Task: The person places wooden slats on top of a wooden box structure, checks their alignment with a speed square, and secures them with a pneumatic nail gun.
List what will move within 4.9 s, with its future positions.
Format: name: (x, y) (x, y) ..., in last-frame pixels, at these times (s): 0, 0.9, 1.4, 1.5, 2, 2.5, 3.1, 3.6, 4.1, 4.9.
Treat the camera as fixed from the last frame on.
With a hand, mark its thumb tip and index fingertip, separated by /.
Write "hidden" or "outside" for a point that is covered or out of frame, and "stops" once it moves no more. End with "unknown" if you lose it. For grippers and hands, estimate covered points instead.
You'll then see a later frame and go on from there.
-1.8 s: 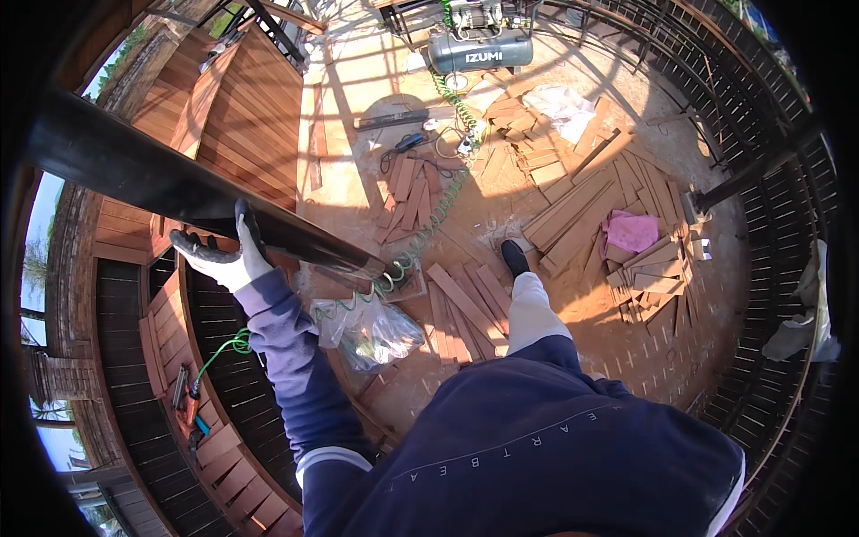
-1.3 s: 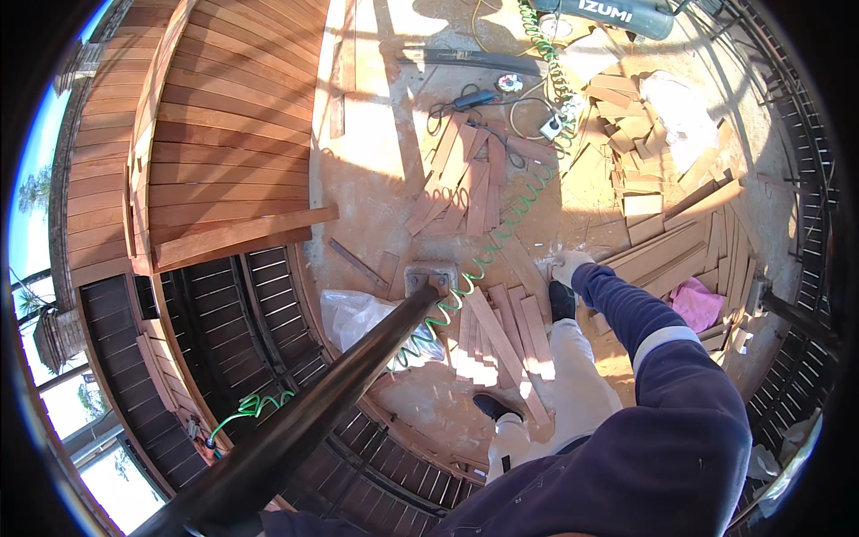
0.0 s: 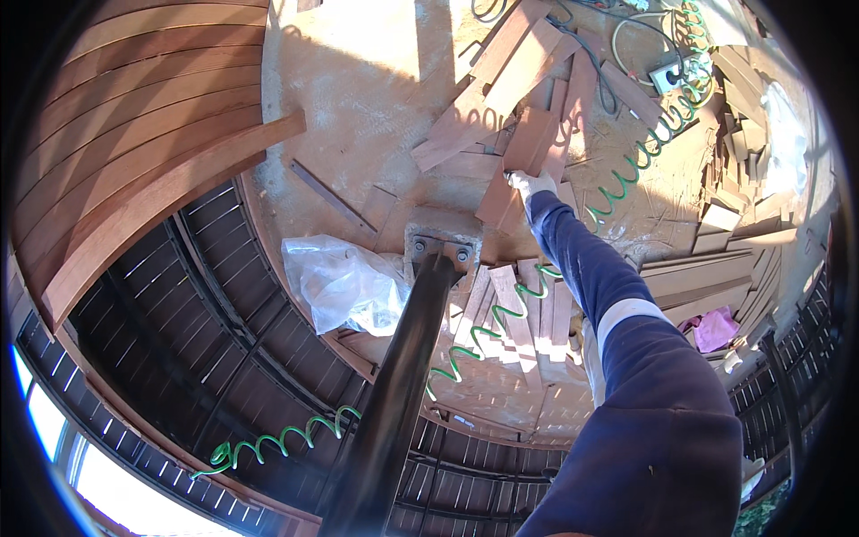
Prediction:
stack of short wooden slats: (518, 168) (514, 100) (512, 54) (513, 54) (498, 54) (531, 122) (581, 387) (413, 487) (278, 514) (251, 490)
right hand: (511, 175)/(518, 167) (510, 101)/(513, 93) (505, 54)/(555, 61) (510, 54)/(557, 66) (500, 39)/(515, 49) (547, 135)/(538, 123) (593, 419)/(597, 376) (423, 516)/(398, 504) (283, 525)/(253, 512) (266, 499)/(242, 493)

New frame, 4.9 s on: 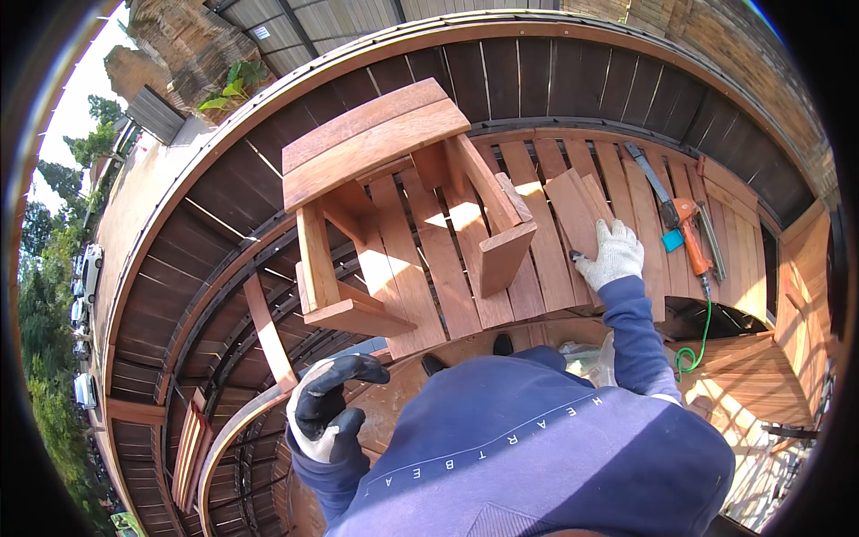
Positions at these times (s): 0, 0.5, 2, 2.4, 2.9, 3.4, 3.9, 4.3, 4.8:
stack of short wooden slats: (582, 222) (580, 214) (591, 242) stops
reddish wooden slat: hidden hidden (399, 194) (400, 186) (395, 182) (395, 180) (398, 180) (398, 181) (403, 169)
left hand: (365, 418)/(348, 366) (304, 374)/(295, 328) (282, 265)/(283, 236) (301, 247)/(296, 226) (300, 241)/(298, 221) (304, 236)/(306, 215) (297, 243)/(296, 221) (283, 247)/(288, 222) (244, 265)/(252, 222)
right hand: (580, 258)/(606, 223) (592, 253)/(616, 217) (554, 172)/(535, 136) (542, 171)/(526, 134) (549, 171)/(529, 132) (547, 161)/(534, 132) (534, 170)/(516, 137) (532, 179)/(516, 144) (559, 162)/(559, 124)

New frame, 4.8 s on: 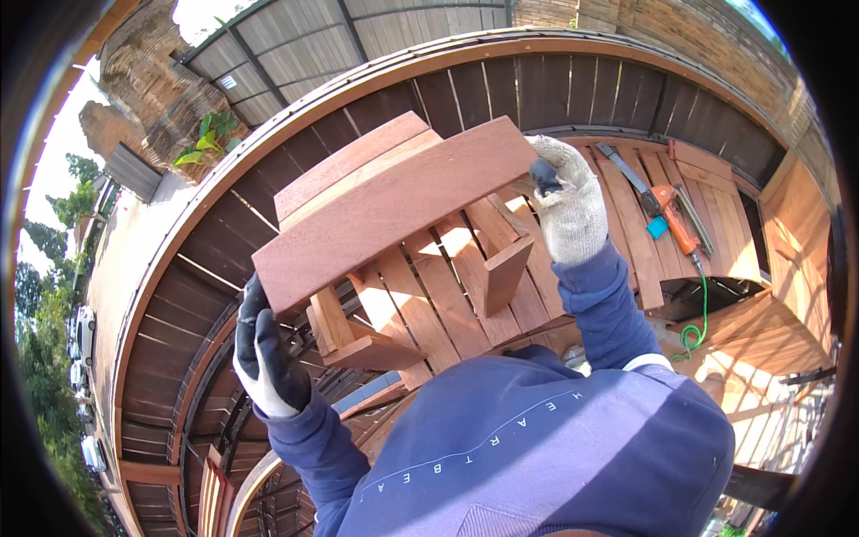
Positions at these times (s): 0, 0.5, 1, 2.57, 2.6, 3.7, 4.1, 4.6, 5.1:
reddish wooden slat: (396, 208) (583, 198) (577, 225) (577, 225) (577, 225) hidden hidden hidden hidden
metal try square with teal handle: (635, 184) (635, 184) (633, 179) (599, 84) (578, 75) (366, 134) (359, 138) stops
left hand: (257, 321)/(257, 277) (235, 364)/(231, 289) (213, 376)/(208, 326) (245, 295)/(247, 278) (247, 280)/(251, 264) (281, 181)/(293, 181) (275, 184)/(292, 183) (275, 184)/(291, 185) (276, 192)/(278, 197)
right hand: (541, 178)/(535, 143) (639, 226)/(647, 219) (662, 222)/(679, 203) (650, 155)/(651, 143) (638, 138)/(639, 120) (438, 105)/(429, 92) (435, 105)/(426, 95) (440, 111)/(427, 99) (442, 120)/(425, 103)

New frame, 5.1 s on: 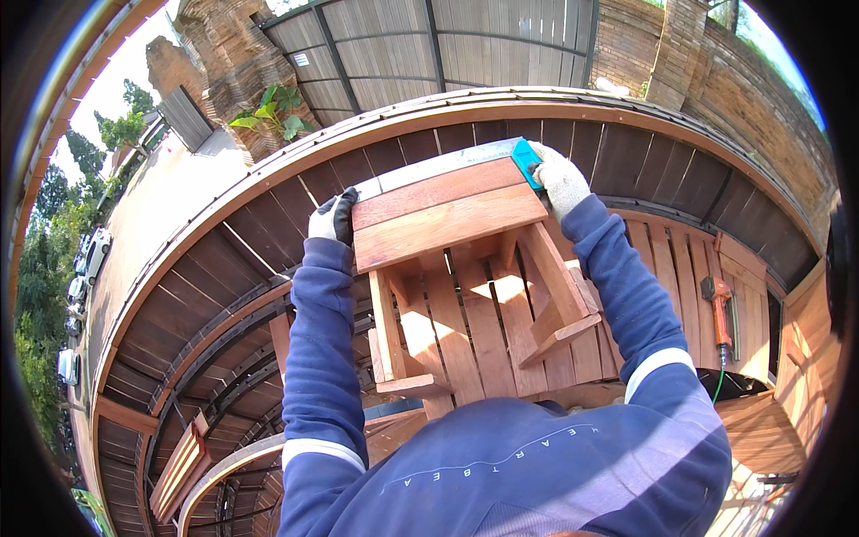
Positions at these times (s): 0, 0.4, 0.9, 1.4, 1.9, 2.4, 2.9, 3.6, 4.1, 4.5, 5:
left hand: (353, 190)/(351, 195) (342, 191)/(345, 201) (348, 188)/(355, 200) (352, 186)/(364, 189) (355, 184)/(367, 183) (360, 189)/(370, 189) (352, 191)/(365, 194) (370, 180)/(380, 182) (368, 180)/(374, 181) (363, 185)/(372, 183) (359, 188)/(366, 185)
right hand: (536, 171)/(523, 147) (536, 172)/(521, 154) (537, 167)/(524, 148) (539, 165)/(526, 144) (543, 165)/(534, 143) (552, 171)/(539, 146) (537, 169)/(526, 148) (557, 159)/(547, 139) (557, 157)/(548, 137) (551, 165)/(542, 141) (552, 170)/(545, 143)

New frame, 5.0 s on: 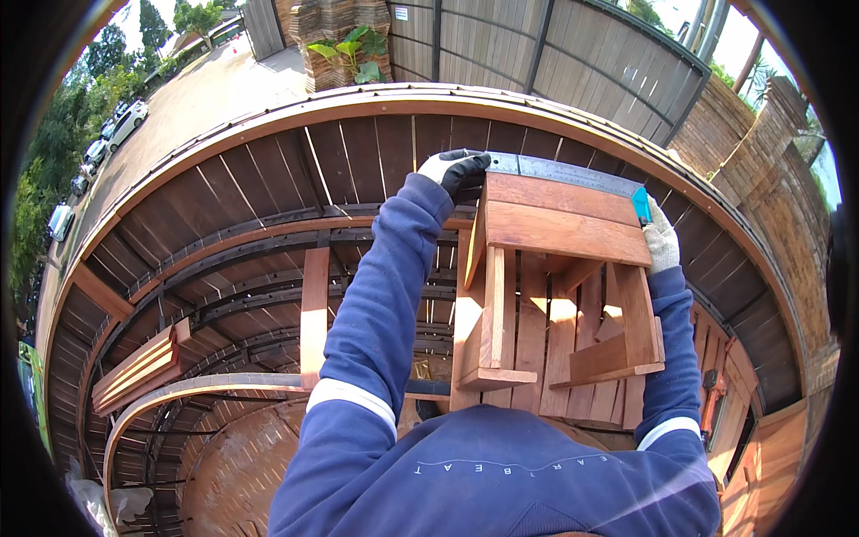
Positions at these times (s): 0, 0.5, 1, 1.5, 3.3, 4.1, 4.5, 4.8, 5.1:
reddish wooden slat: hidden hidden hidden (636, 352) (770, 396) (554, 343) (558, 351) (559, 347) (550, 342)
metal try square with teal handle: (569, 173) (568, 174) (564, 174) (695, 272) (677, 344) stops
left hand: (483, 158)/(487, 158) (484, 157)/(487, 159) (475, 155)/(479, 157) (314, 247)/(329, 237) (712, 427)/(725, 336) (507, 370)/(521, 344) (523, 371)/(535, 355) (518, 384)/(540, 370) (513, 374)/(528, 359)
right hand: (642, 223)/(644, 197) (642, 228)/(646, 199) (641, 229)/(641, 197) (703, 341)/(713, 330) (818, 354)/(812, 289) (654, 380)/(680, 345) (646, 379)/(662, 358) (643, 376)/(672, 341) (639, 381)/(675, 344)

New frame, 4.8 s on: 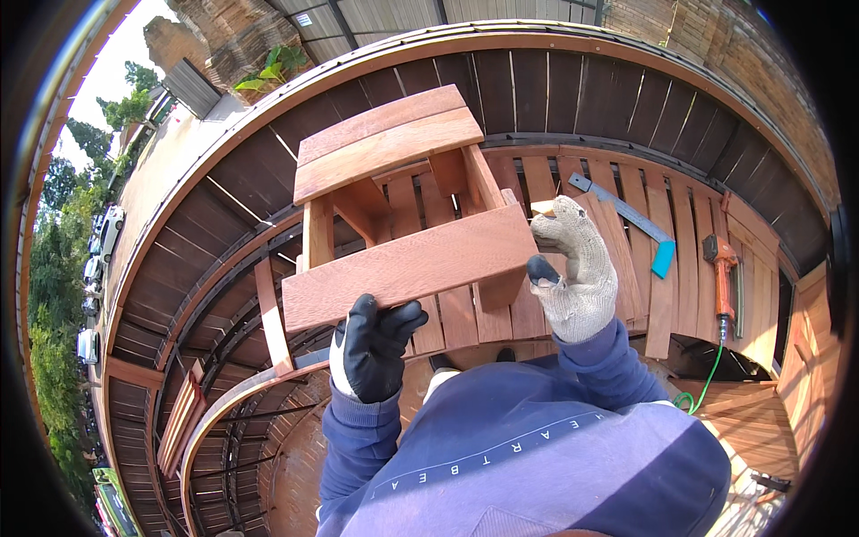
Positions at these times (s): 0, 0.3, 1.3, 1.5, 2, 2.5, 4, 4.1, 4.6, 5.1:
reddish wooden slat: (409, 266) (408, 264) (400, 259) (400, 257) (411, 256) (382, 257) (403, 232) (406, 238) (399, 253) (408, 246)
left hand: (351, 314)/(370, 295) (344, 306)/(364, 288) (328, 301)/(350, 286) (328, 298)/(350, 284) (430, 357)/(432, 311) (513, 256)/(477, 196) (516, 251)/(510, 196) (520, 252)/(514, 194) (497, 261)/(485, 199) (487, 265)/(473, 199)
right hand: (529, 268)/(555, 211) (523, 276)/(552, 212) (521, 275)/(534, 229) (522, 276)/(533, 228) (529, 275)/(540, 226) (553, 260)/(556, 200) (577, 244)/(581, 199) (584, 246)/(585, 203) (537, 281)/(555, 235) (537, 302)/(543, 250)

